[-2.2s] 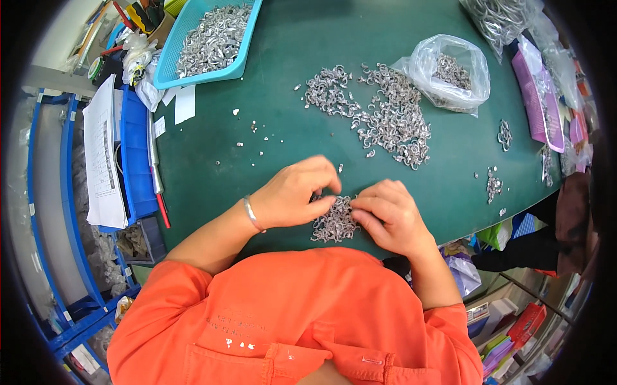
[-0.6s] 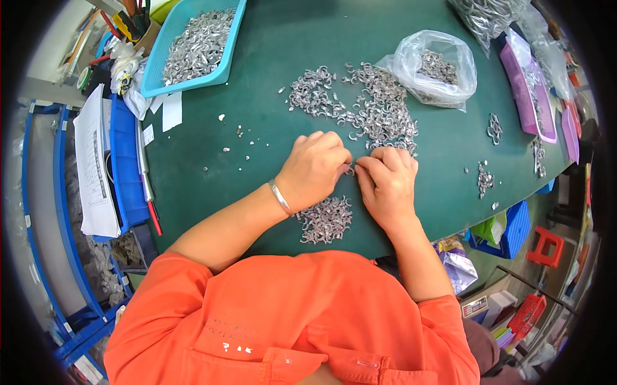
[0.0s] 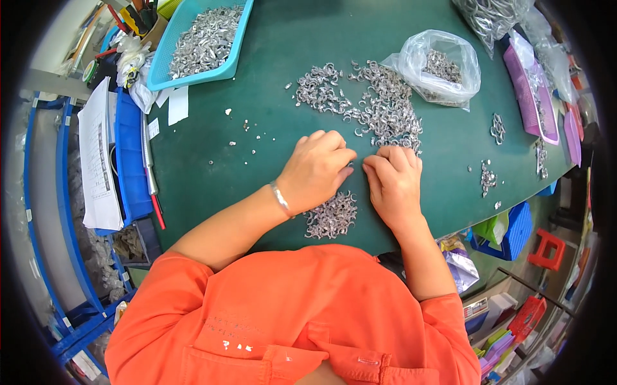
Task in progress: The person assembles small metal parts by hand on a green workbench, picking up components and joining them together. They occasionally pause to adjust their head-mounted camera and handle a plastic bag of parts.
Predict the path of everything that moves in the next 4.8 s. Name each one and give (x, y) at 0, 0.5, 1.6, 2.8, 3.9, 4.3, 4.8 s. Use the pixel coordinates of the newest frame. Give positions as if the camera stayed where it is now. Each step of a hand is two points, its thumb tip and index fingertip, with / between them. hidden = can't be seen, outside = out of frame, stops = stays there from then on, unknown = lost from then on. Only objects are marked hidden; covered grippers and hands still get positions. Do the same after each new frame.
small curved silver metal part: hidden (346, 169) (365, 191) (348, 177) hidden hidden hidden
left hand: (345, 173)/(348, 165) (343, 166)/(341, 160) (352, 181)/(355, 180) (341, 182)/(344, 175) (312, 133)/(314, 129) (287, 106)/(295, 89) (310, 137)/(312, 130)
right hand: (371, 166)/(371, 161) (380, 180)/(372, 162) (368, 197)/(371, 190) (349, 182)/(352, 176) (365, 176)/(358, 167) (341, 140)/(322, 117) (373, 174)/(358, 160)

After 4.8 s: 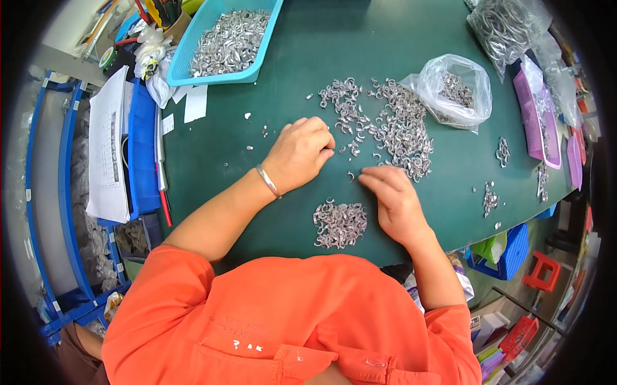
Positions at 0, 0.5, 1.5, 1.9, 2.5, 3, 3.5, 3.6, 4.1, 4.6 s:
left hand: (325, 148)/(328, 141) (337, 150)/(338, 146) (345, 156)/(349, 153) (338, 204)/(347, 204) (365, 162)/(372, 159) (342, 211)/(348, 212) (339, 192)/(350, 185) (339, 193)/(351, 186) (319, 180)/(330, 174) (319, 168)/(329, 163)
right hand: (383, 188)/(370, 173) (360, 181)/(362, 174) (382, 193)/(387, 186) (388, 180)/(389, 173) (399, 177)/(400, 174) (379, 194)/(372, 182) (454, 253)/(452, 248) (438, 293)/(433, 293) (397, 315)/(375, 315) (392, 314)/(375, 322)

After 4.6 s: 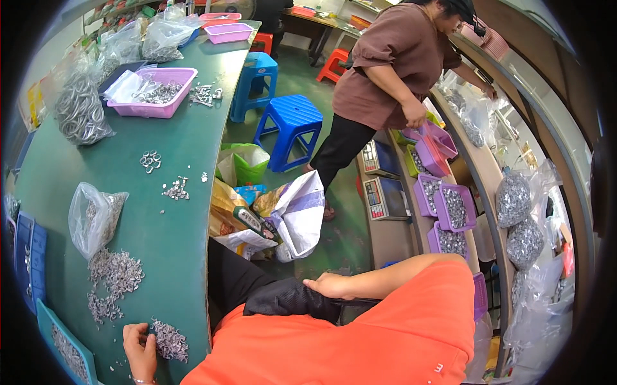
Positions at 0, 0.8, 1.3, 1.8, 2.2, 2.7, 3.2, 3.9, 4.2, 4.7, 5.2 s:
left hand: (149, 337)/(145, 328) (152, 342)/(147, 330) (153, 342)/(148, 330) (147, 332)/(143, 321) (294, 310)/(292, 278) (295, 316)/(299, 290) (281, 325)/(291, 292) (276, 326)/(289, 291) (276, 324)/(287, 290) (304, 320)/(325, 308) (311, 326)/(322, 320)
right hand: (301, 281)/(317, 292) (298, 303)/(289, 280) (289, 303)/(277, 288) (289, 305)/(277, 291) (312, 275)/(303, 268) (348, 303)/(335, 305) (333, 309)/(316, 302) (332, 309)/(314, 300) (330, 308)/(312, 300) (322, 298)/(311, 298) (322, 298)/(311, 298)

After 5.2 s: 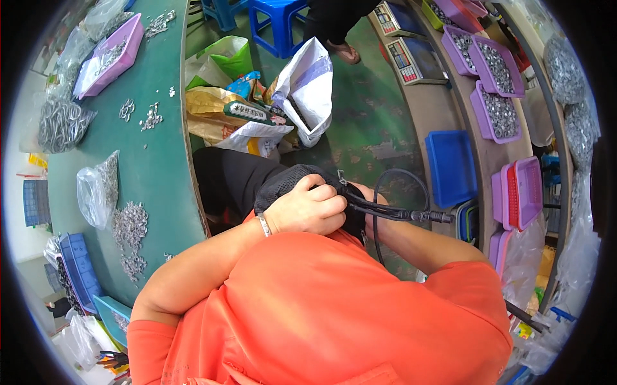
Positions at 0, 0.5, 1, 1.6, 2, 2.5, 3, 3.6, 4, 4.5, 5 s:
left hand: (325, 224)/(338, 215) (337, 201)/(345, 189) (350, 198)/(357, 175) (341, 214)/(349, 189) (344, 212)/(354, 185) (344, 213)/(354, 186) (338, 202)/(352, 183) (338, 194)/(344, 177) (342, 189)/(344, 177) (341, 187)/(345, 174) (344, 184)/(349, 169)
right hand: (342, 184)/(329, 186) (339, 189)/(329, 184) (345, 184)/(335, 182) (351, 187)/(340, 189) (308, 64)/(284, 40) (347, 182)/(337, 181) (340, 193)/(333, 190) (345, 186)/(342, 181) (352, 177)/(351, 171) (352, 171)/(354, 164) (353, 170)/(358, 162)

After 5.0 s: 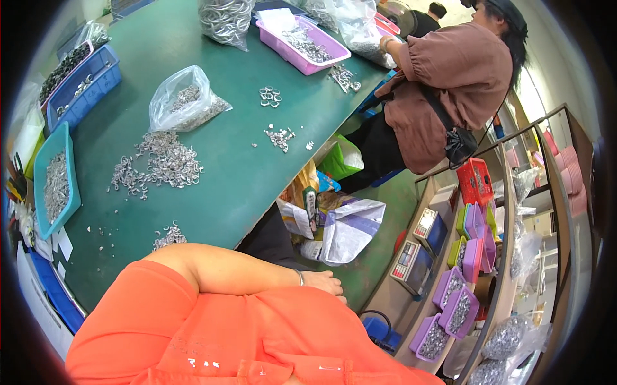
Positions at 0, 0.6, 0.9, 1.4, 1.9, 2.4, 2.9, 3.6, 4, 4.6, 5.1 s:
left hand: (326, 311)/(335, 305) (321, 296)/(337, 286) (289, 292)/(320, 269) (289, 295)/(319, 268) (290, 291)/(318, 268) (296, 287)/(320, 264) (301, 283)/(323, 263) (293, 288)/(312, 265) (292, 288)/(308, 268) (281, 279)/(297, 259) (143, 280)/(127, 260)
right hand: (328, 303)/(335, 302) (329, 312)/(339, 312) (318, 337)/(324, 328) (306, 320)/(320, 306) (312, 321)/(317, 310) (314, 294)/(316, 286) (317, 292)/(317, 286) (328, 320)/(325, 318) (437, 278)/(434, 283) (262, 193)/(262, 184) (201, 231)/(183, 203)

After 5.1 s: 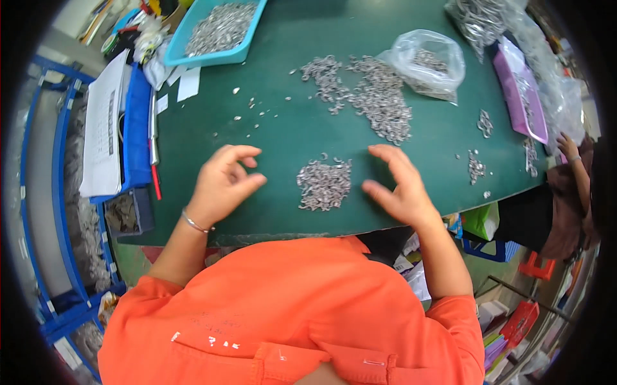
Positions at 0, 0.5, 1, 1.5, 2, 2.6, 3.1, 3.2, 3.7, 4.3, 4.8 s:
left hand: (262, 181)/(260, 150) (303, 190)/(308, 163) (339, 151)/(344, 142) (331, 159)/(333, 153) (354, 162)/(360, 157) (352, 165)/(358, 159) (347, 179)/(357, 168) (348, 176)/(352, 167) (346, 168)/(354, 159) (344, 193)/(343, 184) (357, 155)/(362, 151)
right hand: (366, 187)/(372, 150) (359, 171)/(365, 140) (396, 164)/(387, 149) (384, 168)/(390, 165) (389, 166)/(389, 159) (381, 174)/(385, 168) (359, 179)/(361, 175) (357, 177)/(359, 173) (359, 172)/(362, 168) (388, 163)/(383, 148) (397, 165)/(397, 156)

